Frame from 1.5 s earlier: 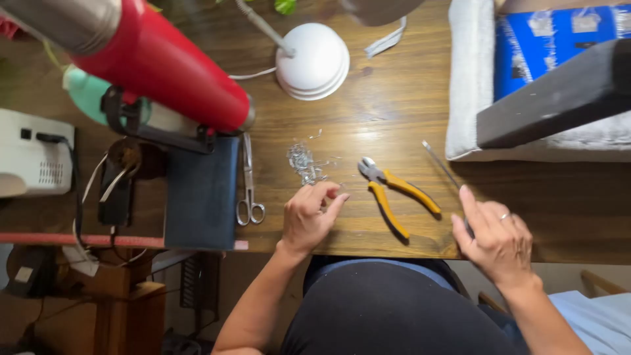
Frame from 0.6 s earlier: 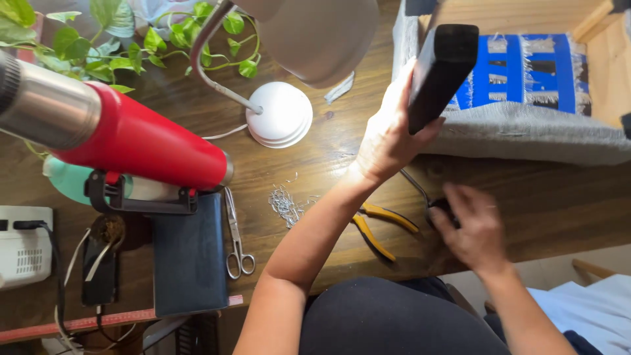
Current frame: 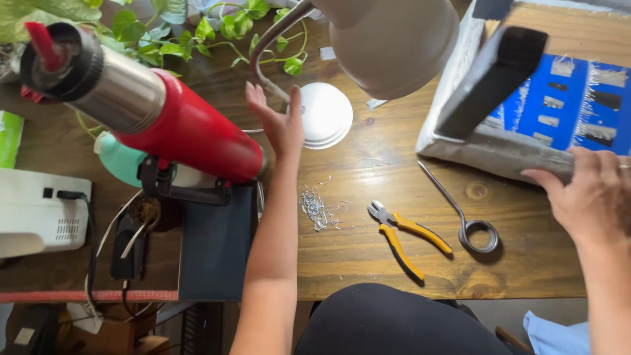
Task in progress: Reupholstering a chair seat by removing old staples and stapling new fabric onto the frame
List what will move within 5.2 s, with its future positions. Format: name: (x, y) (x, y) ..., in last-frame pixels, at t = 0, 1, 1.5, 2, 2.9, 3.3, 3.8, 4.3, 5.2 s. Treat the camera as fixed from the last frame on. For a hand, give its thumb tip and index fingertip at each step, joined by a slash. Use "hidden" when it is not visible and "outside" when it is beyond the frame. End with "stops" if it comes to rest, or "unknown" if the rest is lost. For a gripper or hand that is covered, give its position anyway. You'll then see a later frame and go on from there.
upholstered stool with grey fabric and blue webbing: (547, 99) (565, 103) (573, 96) (573, 96) (573, 96) (572, 94) (559, 81) (563, 85) (566, 87)
yellow-handled cutting pliers: (396, 229) (396, 229) (396, 229) (396, 229) (469, 173) (472, 142) (467, 146) (478, 156) (471, 133)
gooseneck desk lamp with white base: (355, 44) (346, 82) (357, 82) stops
pile of removed metal staples: (317, 210) (317, 210) (325, 210) (330, 213) (318, 204) stops
left hand: (295, 89)/(249, 85) (273, 111)/(283, 127) (309, 199)/(301, 178) (326, 189)/(325, 178) (431, 147)/(428, 141) (430, 139)/(427, 143) (463, 132)/(450, 149) (478, 144)/(461, 169) (420, 162)/(418, 171)
right hand: (528, 174)/(575, 152) (500, 153)/(552, 151) (351, 215)/(349, 194) (346, 219)/(345, 198) (483, 204)/(458, 194) (499, 159)/(468, 164) (489, 173)/(475, 175) (471, 190)/(477, 153) (513, 131)/(457, 160)

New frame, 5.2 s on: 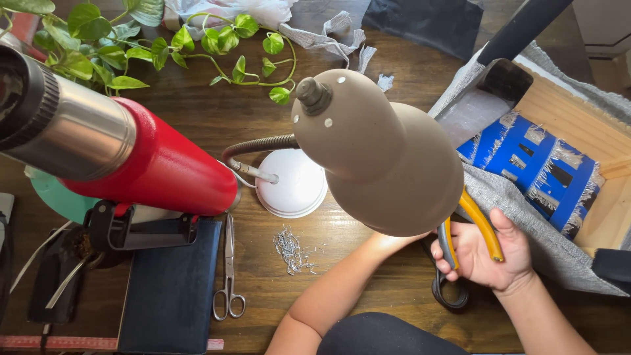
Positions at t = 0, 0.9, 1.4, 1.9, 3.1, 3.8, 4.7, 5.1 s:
upholstered stool with grey fabric and blue webbing: (542, 173) (539, 166) (552, 179) stops
yellow-handled cutting pliers: (461, 215) (441, 227) (451, 247) (442, 288) (475, 222) (445, 270) (474, 231) (466, 229)
left hand: (398, 216)/(394, 223) (416, 191)/(417, 191) (434, 216)/(437, 207) (395, 225)/(392, 217) (412, 260)/(417, 242) (407, 229)/(410, 225) (431, 191)/(434, 184) (426, 186)/(430, 177)
right hand: (497, 213)/(439, 229) (425, 248)/(426, 238) (440, 302)/(428, 265) (479, 339)/(419, 296) (453, 265)/(448, 244) (466, 310)/(422, 276) (494, 266)/(444, 240) (473, 270)/(441, 247)

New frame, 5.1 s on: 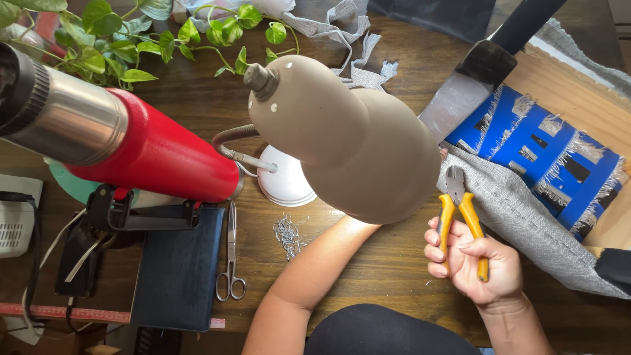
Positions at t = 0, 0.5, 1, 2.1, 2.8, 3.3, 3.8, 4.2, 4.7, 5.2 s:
yellow-handled cutting pliers: (457, 207) (454, 209) (464, 208) (450, 238) (438, 263) (476, 212) (472, 214) (452, 216) (464, 213) (451, 218)
left hand: (423, 166)/(428, 158) (415, 164)/(419, 153) (414, 161)/(416, 147) (340, 201)/(341, 194) (398, 213)/(396, 211) (301, 231)/(286, 213) (449, 139)/(442, 101) (461, 136)/(448, 98) (462, 175)/(462, 124) (443, 171)/(464, 146)
right hand: (463, 249)/(434, 226) (442, 250)/(444, 228) (479, 244)/(437, 221) (476, 283)/(429, 244) (470, 310)/(423, 272) (507, 245)/(462, 226) (484, 251)/(448, 230) (442, 245)/(452, 220) (479, 248)/(438, 219) (445, 246)/(457, 212)

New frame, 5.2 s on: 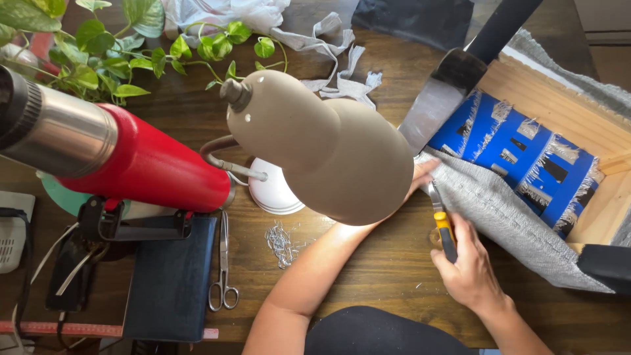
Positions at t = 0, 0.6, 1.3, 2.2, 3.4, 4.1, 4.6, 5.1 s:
yellow-handled cutting pliers: (442, 222) (469, 237) (465, 227) (435, 289) (467, 241) (443, 294) (503, 249) (504, 239)
left hand: (431, 175)/(449, 151) (327, 232)/(329, 228) (440, 170)/(457, 152) (372, 257)/(378, 252) (464, 202)/(466, 173) (368, 248)/(368, 245) (430, 224)/(433, 192) (474, 210)/(456, 178)
right hand: (437, 250)/(447, 216) (486, 278)/(441, 242) (467, 261)/(445, 234) (462, 320)/(426, 297) (456, 263)/(481, 236) (469, 327)/(432, 300) (516, 279)/(481, 247) (519, 262)/(482, 243)

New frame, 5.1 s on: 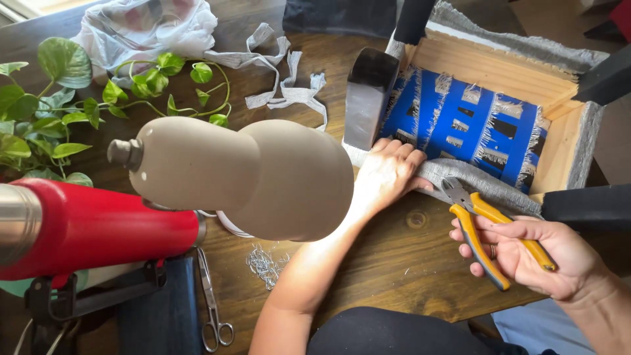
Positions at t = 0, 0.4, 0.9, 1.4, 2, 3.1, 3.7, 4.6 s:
yellow-handled cutting pliers: (473, 211) (459, 217) (472, 216) (474, 211) (460, 217) (480, 239) (493, 222) (468, 224)
left hand: (438, 190)/(415, 163) (439, 197)/(419, 168) (439, 183)/(419, 166) (440, 184)/(420, 166) (440, 186)/(422, 164) (299, 246)/(292, 244) (483, 208)/(480, 227) (441, 190)/(445, 174)
right hand: (491, 231)/(455, 220) (447, 249)/(441, 232) (490, 246)/(447, 222) (502, 243)/(454, 223) (453, 254)/(452, 232) (493, 275)/(463, 244) (517, 249)/(475, 234) (469, 261)/(466, 234)

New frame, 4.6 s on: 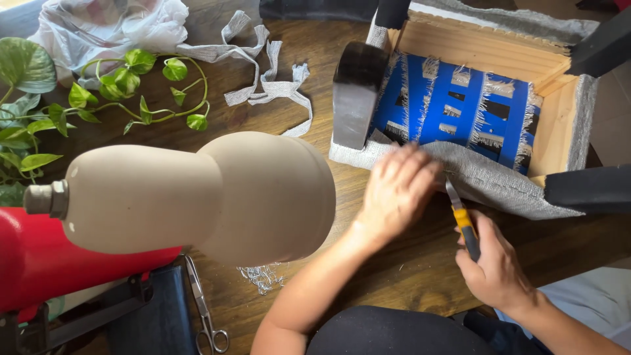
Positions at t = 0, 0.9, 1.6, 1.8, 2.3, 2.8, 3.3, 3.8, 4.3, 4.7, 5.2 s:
yellow-handled cutting pliers: (461, 215) (483, 214) (455, 224) (453, 228) (448, 223) (453, 222) (524, 221) (409, 264) (466, 216) (475, 214) (472, 203)
left hand: (432, 184)/(435, 167) (444, 174)/(433, 160) (439, 174)/(433, 159) (437, 172)/(432, 159) (435, 174)/(432, 160) (434, 190)/(430, 159) (435, 190)/(439, 161) (371, 233)/(374, 237) (275, 251)/(271, 251) (455, 211)/(456, 212) (463, 192)/(468, 207)
right hand: (463, 253)/(460, 225) (516, 246)/(463, 223) (449, 258)/(440, 226) (464, 261)/(436, 227) (462, 259)/(426, 225) (475, 235)/(438, 228) (527, 248)/(515, 255) (426, 280)/(401, 283) (478, 237)/(445, 227) (492, 222)/(457, 232) (479, 202)/(458, 229)

